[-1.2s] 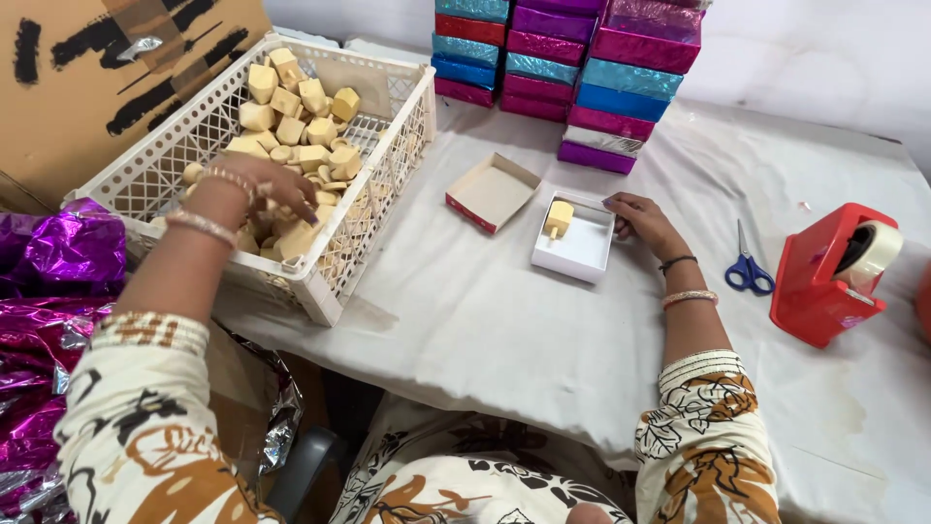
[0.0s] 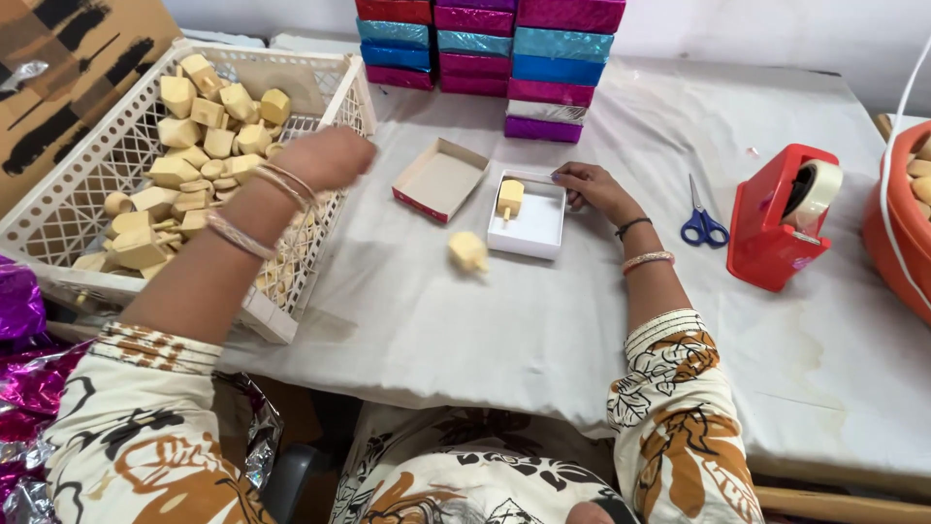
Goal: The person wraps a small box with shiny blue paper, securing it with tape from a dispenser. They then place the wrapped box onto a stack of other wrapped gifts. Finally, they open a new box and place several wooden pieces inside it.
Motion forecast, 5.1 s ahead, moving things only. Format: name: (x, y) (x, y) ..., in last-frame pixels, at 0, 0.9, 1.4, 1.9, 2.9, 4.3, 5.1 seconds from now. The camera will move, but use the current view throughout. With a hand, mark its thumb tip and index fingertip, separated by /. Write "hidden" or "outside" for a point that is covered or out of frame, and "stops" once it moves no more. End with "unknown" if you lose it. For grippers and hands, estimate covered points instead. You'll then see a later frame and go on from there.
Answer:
wooden spinning top: (467, 252) (515, 214) (550, 215) stops
small round wooden bowl piece: hidden hidden hidden hidden hidden (303, 90) (569, 128)
small round wooden disc piece: hidden hidden hidden hidden hidden (283, 114) (544, 134)
left hand: (352, 171)/(359, 172) (516, 230)/(523, 204) (563, 226)/(547, 200) (556, 207)/(544, 196) (277, 204)/(274, 168) (308, 106)/(313, 98) (557, 123)/(550, 108)
right hand: (556, 178)/(553, 183) (552, 173)/(550, 178) (555, 174)/(551, 180) (557, 172)/(553, 178) (558, 173)/(555, 177) (562, 165)/(559, 168) (569, 117)/(567, 115)

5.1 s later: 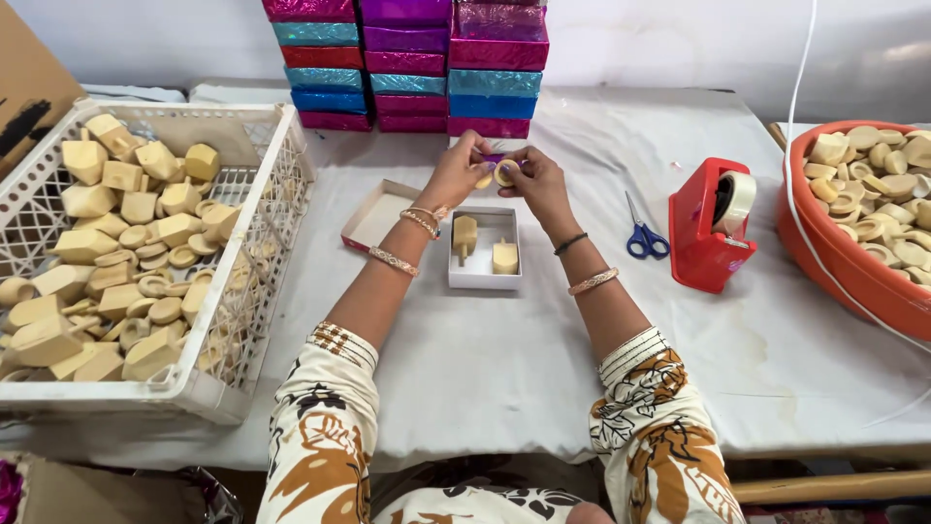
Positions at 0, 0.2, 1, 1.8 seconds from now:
left hand: (494, 167)/(486, 154) (495, 164)/(488, 151) (498, 185)/(498, 151) (500, 196)/(504, 141)

